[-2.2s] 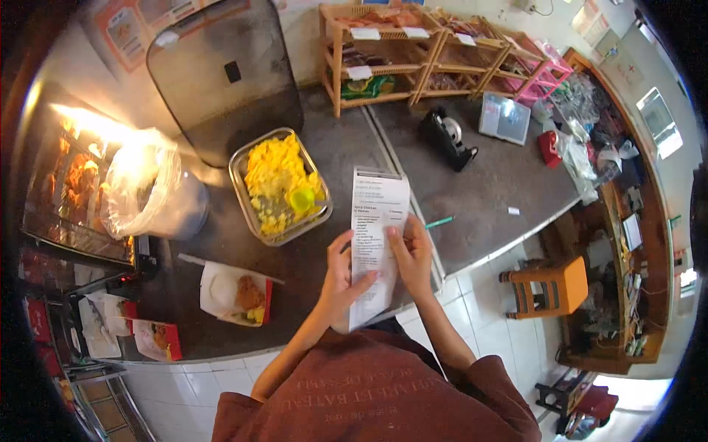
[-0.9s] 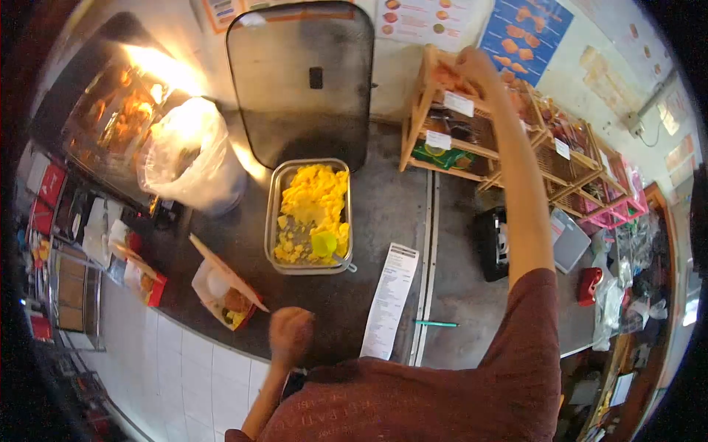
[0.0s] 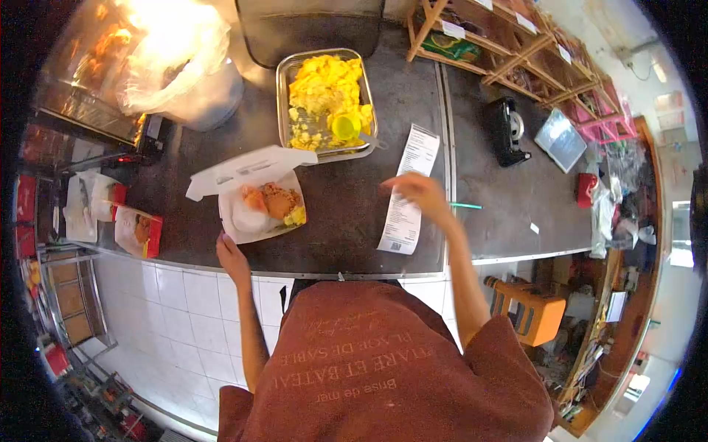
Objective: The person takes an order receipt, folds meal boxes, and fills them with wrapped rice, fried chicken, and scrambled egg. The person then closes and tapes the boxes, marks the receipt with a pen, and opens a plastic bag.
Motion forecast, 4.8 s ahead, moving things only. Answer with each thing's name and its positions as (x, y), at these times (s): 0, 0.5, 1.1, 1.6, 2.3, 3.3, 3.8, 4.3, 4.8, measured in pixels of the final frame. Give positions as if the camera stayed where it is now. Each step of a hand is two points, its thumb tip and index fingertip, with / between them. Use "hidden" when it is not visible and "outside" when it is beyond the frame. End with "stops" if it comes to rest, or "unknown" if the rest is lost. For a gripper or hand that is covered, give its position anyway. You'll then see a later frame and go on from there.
green pen: (465, 206) (478, 180) (434, 174) (450, 185) (447, 167) stops
red and white meal box: (261, 203) (265, 204) (265, 204) (265, 204) (261, 211) (266, 220) (266, 219) (265, 222) (267, 216)
left hand: (224, 234)/(223, 232) (402, 212)/(410, 178) (415, 220)/(404, 178) (413, 215)/(407, 179) (221, 230)/(217, 222) (239, 240)/(225, 210) (254, 240)/(227, 212) (256, 260)/(243, 216) (246, 240)/(252, 221)
right hand: (395, 194)/(389, 188) (464, 196)/(470, 192) (419, 167)/(425, 169) (442, 174)/(447, 174) (291, 197)/(292, 183) (299, 224)/(294, 199) (286, 243)/(280, 210) (285, 250)/(273, 216) (291, 236)/(275, 214)

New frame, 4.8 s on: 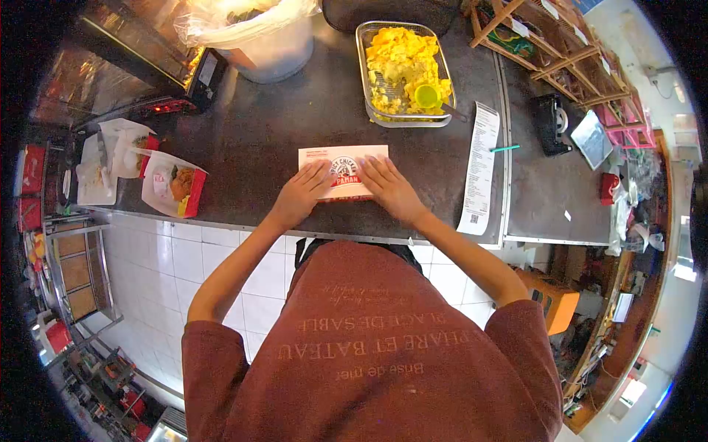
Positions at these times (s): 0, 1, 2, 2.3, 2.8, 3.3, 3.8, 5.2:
long white order receipt: (480, 168) (480, 168) (480, 168) (480, 168) (480, 168) (482, 164) (463, 168) (465, 165)
green pen: (504, 148) (504, 148) (504, 148) (504, 148) (504, 148) (504, 148) (502, 149) (487, 184)
red and white meal box: (344, 173) (350, 173) (419, 178) (406, 183) (412, 166) (536, 196) (558, 185) (558, 185)
left hand: (322, 196)/(333, 175) (346, 206)/(347, 173) (415, 212)/(417, 190) (417, 211)/(422, 190) (412, 198)/(412, 151) (515, 226)/(521, 197) (479, 225)/(476, 199) (478, 231)/(475, 201)
right hand: (372, 196)/(360, 170) (575, 132)/(567, 144) (473, 175)/(473, 198) (427, 202)/(428, 215) (431, 200)/(436, 203) (554, 209)/(551, 209) (521, 155)/(523, 142) (490, 163)/(491, 174)

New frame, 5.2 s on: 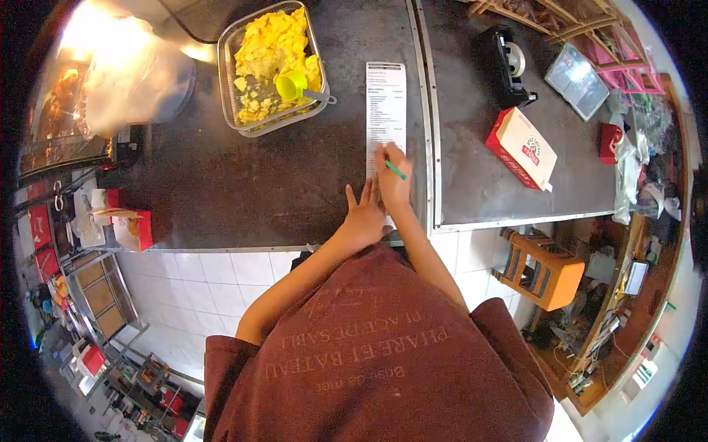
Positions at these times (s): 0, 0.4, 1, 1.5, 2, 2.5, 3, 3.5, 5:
green pen: (394, 169) (431, 159) (471, 180) stops
red and white meal box: (104, 204) (104, 204) (104, 204) (112, 200) (83, 251) (142, 244) (223, 198) (234, 195) (234, 195)
left hand: (389, 228)/(383, 191) (345, 212)/(353, 188) (95, 226)/(92, 225) (100, 216)/(99, 215) (85, 275)/(86, 277) (122, 253)/(127, 257) (183, 218)/(162, 205) (199, 207)/(197, 193) (231, 230)/(228, 207)
right hand: (382, 144)/(389, 158) (435, 141)/(439, 122) (202, 197)/(199, 190) (166, 224)/(166, 219) (148, 224)/(146, 219) (136, 235)/(130, 216) (259, 208)/(242, 195) (260, 200)/(262, 184) (273, 198)/(273, 179)

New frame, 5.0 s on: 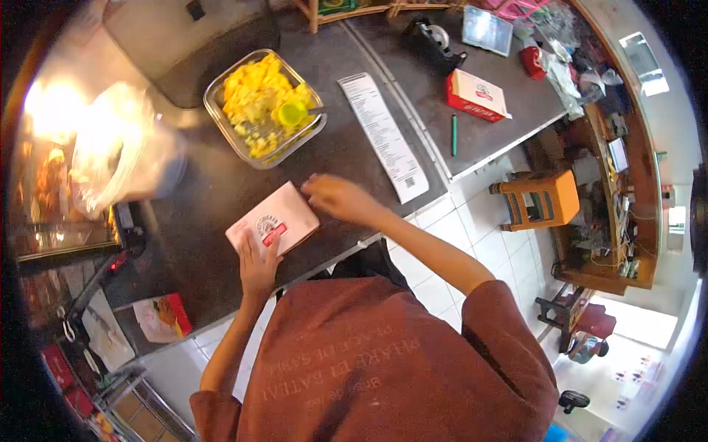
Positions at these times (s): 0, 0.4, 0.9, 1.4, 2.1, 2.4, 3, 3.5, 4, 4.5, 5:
red and white meal box: (477, 96) (477, 95) (493, 94) (506, 87) stops
red and white meal box: (273, 224) (299, 205) (307, 198) (307, 200) (306, 200) (297, 210) (372, 159) (402, 135) (436, 126) (514, 101) (505, 86)
left hand: (282, 260)/(274, 235) (312, 230)/(303, 212) (318, 226)/(309, 205) (318, 227)/(308, 208) (318, 227)/(308, 208) (310, 231)/(284, 211) (373, 196)/(344, 180) (411, 163)/(396, 141) (454, 146)/(431, 125) (566, 118)/(566, 88) (496, 164)/(489, 156)
right hand: (321, 200)/(313, 185) (462, 81)/(472, 70) (481, 93)/(478, 78) (449, 40)/(451, 57) (456, 67)/(457, 82) (457, 81)/(455, 98) (411, 137)/(415, 156) (427, 142)/(425, 156) (457, 132)/(445, 121) (526, 108)/(525, 103) (518, 91)/(515, 96)

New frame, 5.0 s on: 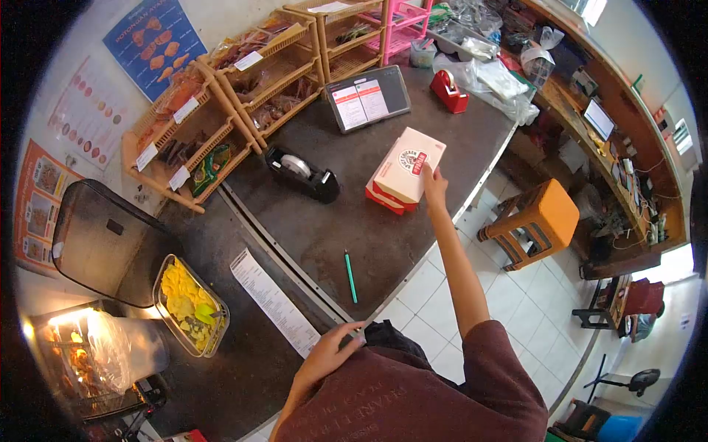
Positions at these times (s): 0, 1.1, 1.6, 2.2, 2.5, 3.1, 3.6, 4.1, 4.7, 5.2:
red and white meal box: (190, 436) (190, 436) (190, 436) (190, 436) (190, 436) (190, 436) (190, 436) (190, 436) outside (209, 408)
left hand: (361, 339)/(361, 323) (354, 351)/(355, 346) (360, 334)/(362, 329) (352, 317)/(347, 315) (331, 329)/(327, 330) (294, 375)/(304, 383) (287, 392)/(299, 397) outside (200, 439)/(191, 439) (219, 393)/(216, 392)
right hand: (423, 165)/(428, 166) (402, 258)/(413, 245) (402, 256)/(409, 246) (402, 256)/(408, 246) (402, 256)/(407, 246) (401, 257)/(406, 246) (404, 256)/(405, 246) (425, 236)/(419, 233) (380, 303)/(378, 299) (310, 209)/(311, 210)

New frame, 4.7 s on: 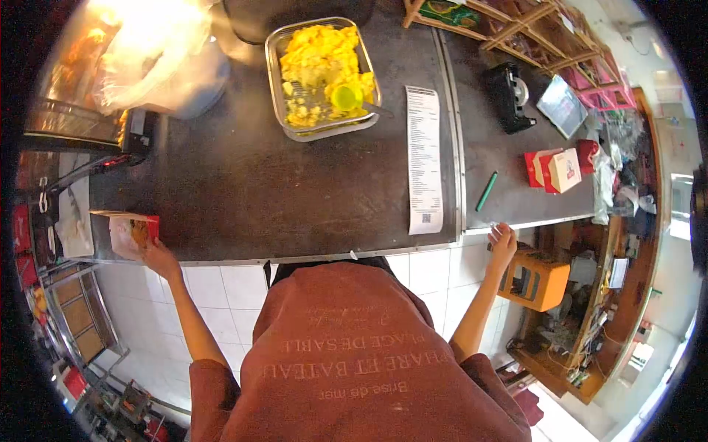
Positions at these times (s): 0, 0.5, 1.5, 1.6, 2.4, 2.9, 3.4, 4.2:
green pen: (487, 190) (487, 190) (487, 190) (487, 190) (493, 182) (491, 175) (456, 184) (448, 197)
red and white meal box: (134, 234) (251, 202) (337, 176) (334, 177) stops
dark red sauce packet: hidden hidden outside outside (317, 205) stops
left hand: (156, 237)/(143, 230) (298, 191)/(286, 187) (330, 189)/(324, 192) (325, 193)/(320, 194) (385, 224)/(383, 221) (413, 219)/(419, 196) (415, 219)/(416, 197) (414, 219)/(412, 201)
right hand: (508, 228)/(502, 224) (573, 149)/(565, 147) outside (590, 1)/outside (476, 184)/(486, 184) (483, 186)/(487, 177) (466, 189)/(456, 183) (442, 196)/(438, 190)

